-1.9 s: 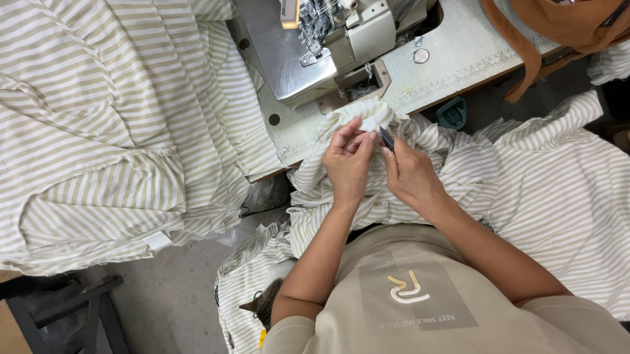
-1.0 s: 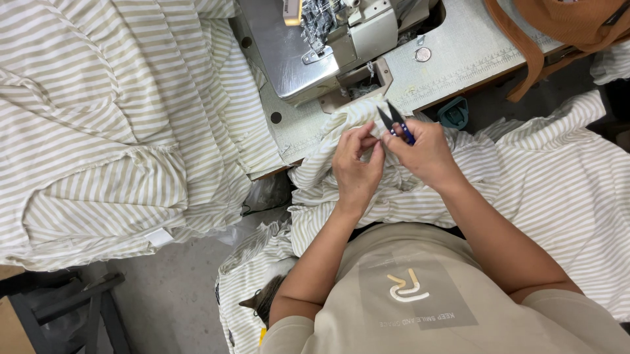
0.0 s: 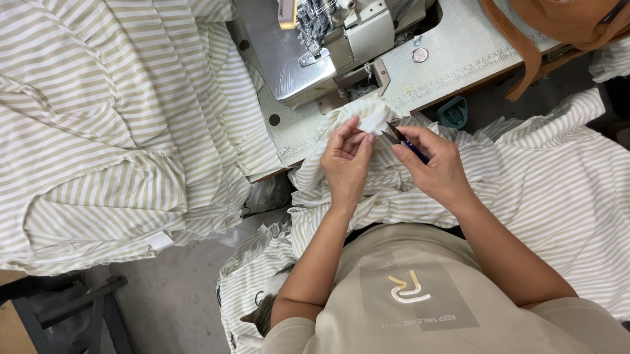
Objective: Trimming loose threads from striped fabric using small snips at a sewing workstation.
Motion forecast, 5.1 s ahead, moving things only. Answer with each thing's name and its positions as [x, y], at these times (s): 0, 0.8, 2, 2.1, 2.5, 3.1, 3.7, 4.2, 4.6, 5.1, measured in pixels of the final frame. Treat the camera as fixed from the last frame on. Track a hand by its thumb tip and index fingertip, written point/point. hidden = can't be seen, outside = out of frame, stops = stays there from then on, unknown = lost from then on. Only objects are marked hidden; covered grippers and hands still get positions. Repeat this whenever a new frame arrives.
blue thread snips: [408, 144] [407, 122] [393, 142] [394, 142] [408, 131] [392, 138] [409, 120] [394, 135] [401, 136] [398, 131]
left hand: [372, 136]/[355, 117] [374, 138]/[360, 117] [373, 135]/[355, 115] [372, 135]/[354, 116] [373, 136]/[357, 116] [375, 142]/[370, 123] [378, 151]/[373, 127] [379, 148]/[370, 125] [374, 148]/[365, 124] [374, 150]/[366, 127]
right hand: [395, 143]/[395, 129] [388, 132]/[389, 132] [385, 142]/[389, 136] [385, 141]/[388, 136] [398, 129]/[397, 122] [382, 139]/[392, 140] [394, 126]/[393, 124] [385, 133]/[389, 136] stops

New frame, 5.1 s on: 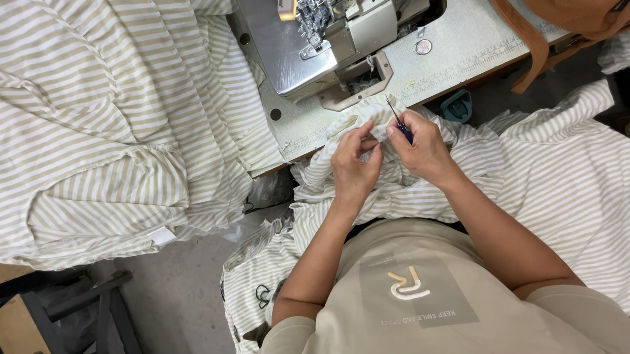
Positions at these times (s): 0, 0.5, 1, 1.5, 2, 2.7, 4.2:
blue thread snips: [402, 125] [402, 130] [402, 136] [403, 120] [466, 91] [531, 90] [415, 113]
left hand: [377, 144]/[370, 120] [382, 145]/[374, 121] [380, 144]/[369, 119] [385, 144]/[374, 124] [380, 157]/[362, 122] [345, 156]/[342, 152] [357, 135]/[359, 134]
right hand: [391, 128]/[391, 131] [387, 125]/[389, 127] [382, 131]/[386, 133] [384, 121]/[389, 128] [437, 84]/[432, 101] [500, 78]/[494, 93] [392, 126]/[393, 119]

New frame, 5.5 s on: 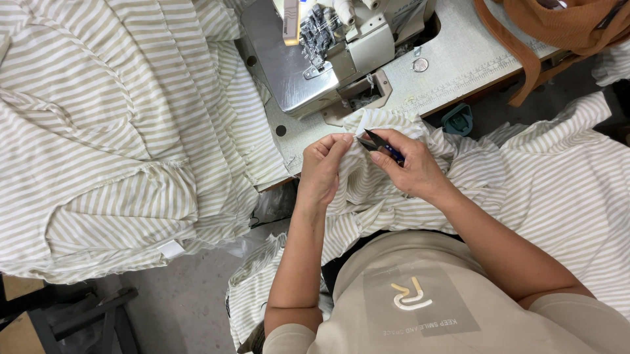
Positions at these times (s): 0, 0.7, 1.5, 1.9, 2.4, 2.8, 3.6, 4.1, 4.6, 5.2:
blue thread snips: [382, 147] [380, 148] [380, 148] [380, 146] [384, 124] [380, 90] [355, 112] stops
beige and white striped garment: [384, 187] [382, 188] [382, 188] [381, 188] [379, 182] [366, 171] [358, 168] stops
left hand: [348, 137]/[354, 137] [348, 136]/[351, 140] [349, 138]/[352, 142] [350, 139]/[353, 143] [343, 132]/[349, 139] [317, 109]/[323, 118] [323, 94]/[326, 101] [325, 96]/[329, 103] stops
right hand: [370, 150]/[364, 133] [367, 152]/[361, 133] [367, 152]/[363, 135] [366, 150]/[359, 134] [364, 128]/[367, 126] [361, 96]/[368, 111] [339, 112]/[339, 100] [340, 105]/[336, 90] stops

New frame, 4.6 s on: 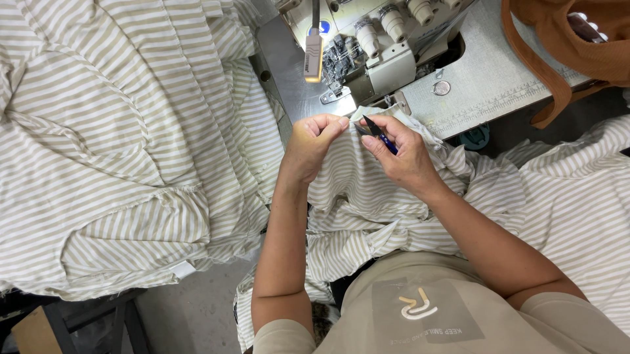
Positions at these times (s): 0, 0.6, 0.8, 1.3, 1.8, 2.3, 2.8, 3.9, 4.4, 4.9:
blue thread snips: [380, 137] [380, 138] [380, 137] [379, 138] [370, 140] [399, 125] [391, 146] [384, 150] [384, 161] [385, 164]
beige and white striped garment: [379, 197] [380, 197] [379, 197] [381, 198] [383, 202] [388, 199] [392, 202] [391, 201] [391, 207] [392, 209]
left hand: [344, 120]/[347, 127] [345, 122]/[348, 126] [346, 122]/[348, 126] [348, 122]/[351, 128] [347, 124]/[351, 129] [355, 134]/[350, 133] [353, 130]/[358, 131] [351, 133]/[356, 136] [362, 133]/[365, 137] [363, 145]/[365, 142]
right hand: [363, 133]/[359, 116] [363, 135]/[359, 118] [363, 135]/[358, 118] [361, 141]/[364, 120] [364, 140]/[361, 120] [384, 133]/[388, 123] [375, 148]/[371, 133] [369, 149]/[365, 137] [376, 139]/[365, 135] [374, 141]/[367, 137]

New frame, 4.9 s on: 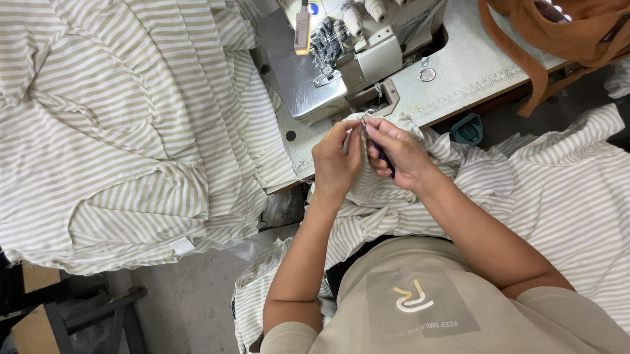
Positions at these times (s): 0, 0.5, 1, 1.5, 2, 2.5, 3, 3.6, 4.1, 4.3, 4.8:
blue thread snips: [379, 149] [384, 151] [395, 133] [387, 134] [399, 152] [408, 138] [419, 149] [405, 167] [469, 108] [516, 119] [438, 93]
beige and white striped garment: [386, 191] [387, 192] [389, 189] [390, 192] [390, 194] [389, 194] [391, 195] [389, 196] [402, 185] stops
left hand: [357, 129]/[359, 125] [363, 132]/[364, 129] [359, 136]/[359, 135] [367, 146]/[359, 136] [381, 145]/[377, 142] [377, 145]/[374, 139] [375, 149]/[380, 139] [383, 145]/[380, 140] [385, 154]/[367, 134] [386, 154]/[366, 134] [374, 155]/[367, 143]
right hand: [368, 126]/[362, 124] [372, 126]/[366, 123] [369, 138]/[372, 134] [373, 136]/[374, 136] [381, 146]/[381, 152] [380, 140]/[377, 144] [395, 145]/[395, 152] [374, 171]/[375, 161] [428, 106]/[430, 116] [472, 116]/[478, 125] [416, 106]/[440, 88]

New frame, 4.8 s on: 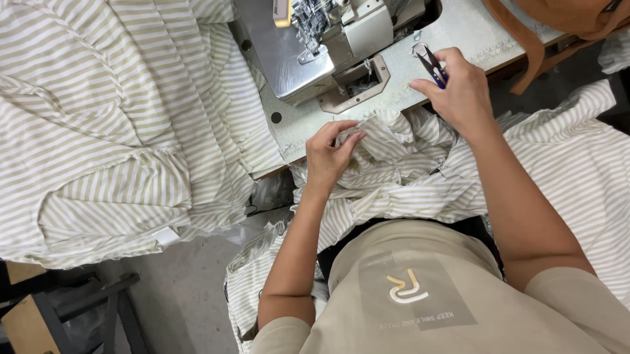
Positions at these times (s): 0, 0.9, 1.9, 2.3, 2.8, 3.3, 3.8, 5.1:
blue thread snips: [433, 68] [446, 65] stops
beige and white striped garment: [396, 169] [395, 176] [385, 178] [386, 179] [393, 175] [376, 179] [377, 180] [381, 184]
left hand: [365, 136]/[358, 124] [381, 196]/[385, 189] [354, 142]/[354, 134] [366, 149]/[359, 134] [369, 181]/[369, 180] [334, 137]/[335, 130] [342, 142]/[337, 146] [361, 144]/[360, 145]
right hand: [409, 83]/[435, 62] [399, 143]/[416, 121] [374, 133]/[368, 122] [388, 128]/[384, 115] [377, 134]/[380, 120] [342, 140]/[347, 140] [359, 143]/[353, 142] [372, 136]/[373, 112]

